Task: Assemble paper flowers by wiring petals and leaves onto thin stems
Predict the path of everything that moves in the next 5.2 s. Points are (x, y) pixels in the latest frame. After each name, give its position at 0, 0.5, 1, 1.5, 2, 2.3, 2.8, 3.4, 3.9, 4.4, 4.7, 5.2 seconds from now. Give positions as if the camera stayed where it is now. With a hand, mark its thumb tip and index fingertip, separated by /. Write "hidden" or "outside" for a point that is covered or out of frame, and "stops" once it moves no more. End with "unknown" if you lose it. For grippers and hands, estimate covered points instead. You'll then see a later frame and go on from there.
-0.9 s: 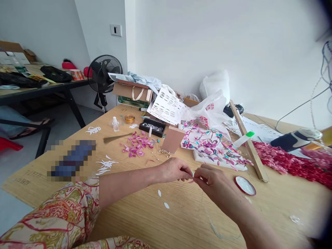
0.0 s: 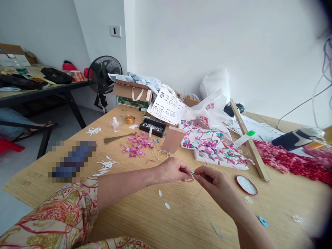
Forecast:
thin wire stem with pink petals: (190, 178) (189, 176) (191, 174) (189, 173) (188, 174) (187, 174) (189, 173) (181, 160) (193, 182) (182, 163) (194, 186) (184, 167)
fine light-blue thread: (209, 217) (213, 224) hidden hidden hidden hidden hidden (178, 178) (189, 171) (186, 175) (194, 171) (184, 180)
left hand: (192, 180)/(193, 180) (190, 176)/(191, 177) (189, 172)/(190, 173) (187, 173)/(190, 174) (187, 173)/(188, 174) (185, 173)/(187, 175) (189, 172)/(187, 173) (180, 159)/(179, 161) (191, 179)/(189, 180) (182, 163)/(180, 166) (193, 185)/(191, 185) (183, 166)/(183, 170)
right hand: (196, 175)/(195, 180) (190, 175)/(192, 183) (189, 175)/(190, 181) (191, 174)/(190, 179) (190, 174)/(189, 180) (189, 174)/(188, 180) (188, 170)/(188, 177) (178, 190)/(175, 197) (189, 161)/(189, 167) (192, 190)/(187, 195) (197, 159)/(197, 166) (187, 194)/(184, 204)

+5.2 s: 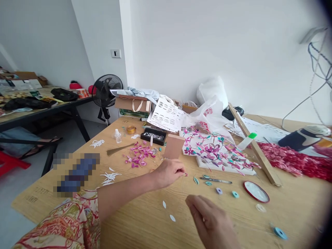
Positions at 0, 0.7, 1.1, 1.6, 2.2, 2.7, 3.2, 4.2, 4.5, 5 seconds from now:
thin wire stem with pink petals: (186, 174) (183, 168) (197, 197) (186, 175) (186, 168) (193, 198) (180, 165) (186, 167) (188, 171) (190, 175)
fine light-blue thread: (186, 188) (181, 184) (193, 182) (187, 187) (183, 179) (197, 181) (178, 182) hidden hidden hidden
left hand: (185, 174)/(185, 177) (181, 168)/(181, 170) (194, 198)/(194, 201) (185, 175)/(186, 178) (184, 169)/(183, 170) (192, 194)/(191, 199) (177, 165)/(179, 166) (183, 166)/(186, 168) (185, 169)/(188, 172) (189, 175)/(192, 176)
right hand: (190, 203)/(188, 214) (181, 202)/(181, 215) (197, 166)/(197, 173) (190, 200)/(188, 208) (181, 190)/(180, 199) (201, 168)/(201, 175) (178, 194)/(179, 205) (206, 199)/(203, 191) (185, 178)/(186, 176) (192, 177)/(191, 180)

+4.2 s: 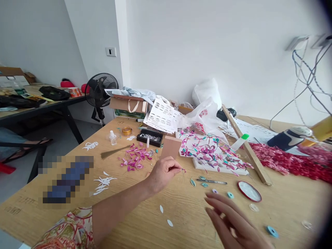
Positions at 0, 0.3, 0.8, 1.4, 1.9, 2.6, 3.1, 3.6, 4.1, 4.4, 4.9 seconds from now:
thin wire stem with pink petals: (184, 170) (186, 174) (187, 178) (188, 184) (189, 187) (192, 188) (188, 187) (186, 186) (184, 186) (182, 184) (188, 187)
left hand: (181, 170)/(184, 171) (183, 173)/(186, 176) (187, 179)/(189, 180) (184, 183)/(188, 184) (182, 176)/(186, 176) (160, 165)/(159, 170) (187, 186)/(188, 188) (185, 187)/(186, 186) (183, 186)/(184, 188) (181, 182)/(181, 185) (186, 185)/(184, 187)
right hand: (204, 204)/(201, 196) (183, 182)/(184, 180) (190, 180)/(189, 183) (189, 184)/(191, 192) (189, 185)/(191, 193) (193, 187)/(196, 195) (189, 187)/(193, 197) (187, 186)/(190, 196) (185, 186)/(188, 193) (185, 188)/(186, 195) (185, 181)/(186, 189)

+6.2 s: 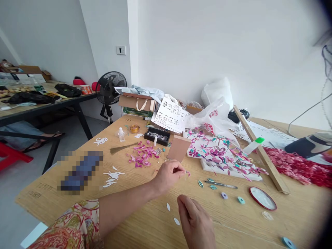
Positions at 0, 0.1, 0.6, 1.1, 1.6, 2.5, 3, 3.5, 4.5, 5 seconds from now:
thin wire stem with pink petals: (188, 173) (188, 178) (194, 177) (200, 201) (192, 173) (192, 178) (193, 176) (184, 165) (191, 175) (192, 175)
fine light-blue thread: (182, 187) (183, 189) (194, 189) (206, 189) (185, 189) (192, 190) hidden hidden hidden hidden
left hand: (186, 173)/(185, 176) (186, 177)/(187, 182) (194, 176)/(191, 179) (201, 200)/(199, 205) (191, 173)/(191, 176) (190, 177)/(192, 181) (195, 176)/(192, 178) (186, 162)/(183, 165) (193, 173)/(189, 176) (194, 174)/(190, 177)
right hand: (181, 202)/(177, 206) (186, 202)/(181, 206) (190, 182)/(189, 188) (214, 184)/(212, 187) (185, 204)/(181, 211) (198, 207)/(191, 209) (191, 180)/(192, 188) (213, 209)/(209, 201) (198, 177)/(194, 179) (199, 178)/(196, 183)

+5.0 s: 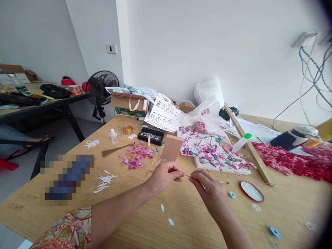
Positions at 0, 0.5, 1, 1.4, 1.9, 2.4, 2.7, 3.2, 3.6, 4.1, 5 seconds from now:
thin wire stem with pink petals: (185, 174) (185, 173) (181, 171) (191, 192) (182, 171) (187, 176) (184, 174) (187, 174) (196, 206) (182, 181) (185, 179)
fine light-blue thread: hidden hidden (178, 177) (189, 183) (178, 182) (181, 185) (183, 187) (184, 182) (196, 189) (181, 191) (179, 190)
left hand: (186, 173)/(182, 176) (185, 169)/(182, 174) (180, 172)/(180, 175) (188, 189)/(187, 192) (179, 172)/(181, 176) (185, 177)/(184, 179) (181, 174)/(183, 178) (184, 174)/(182, 175) (192, 202)/(192, 206) (182, 175)/(184, 180) (186, 173)/(180, 175)
right hand: (191, 177)/(189, 182) (188, 185)/(186, 182) (179, 185)/(174, 189) (192, 177)/(191, 184) (181, 194)/(177, 198) (187, 184)/(185, 190) (188, 201)/(183, 204) (183, 191)/(181, 198) (202, 177)/(199, 181) (186, 205)/(180, 209) (180, 202)/(177, 209)

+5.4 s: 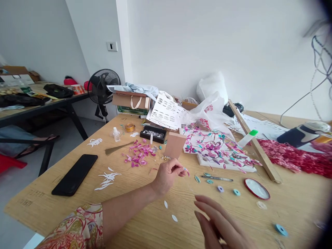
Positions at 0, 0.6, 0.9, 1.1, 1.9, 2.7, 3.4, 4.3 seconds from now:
thin wire stem with pink petals: (186, 171) (186, 170) (186, 173) (188, 176) (196, 182) (191, 178) (194, 178) (187, 174)
left hand: (185, 168)/(183, 170) (183, 168)/(183, 170) (184, 172)/(185, 174) (185, 175)/(187, 178) (177, 168)/(181, 166) (187, 178)/(188, 180) (190, 178)/(187, 180) (185, 174)/(184, 177)
right hand: (198, 208)/(192, 199) (182, 179)/(184, 180) (185, 178)/(189, 176) (188, 176)/(189, 174) (197, 182)/(198, 190) (192, 181)/(195, 187) (190, 188)/(189, 195) (190, 210)/(187, 215)

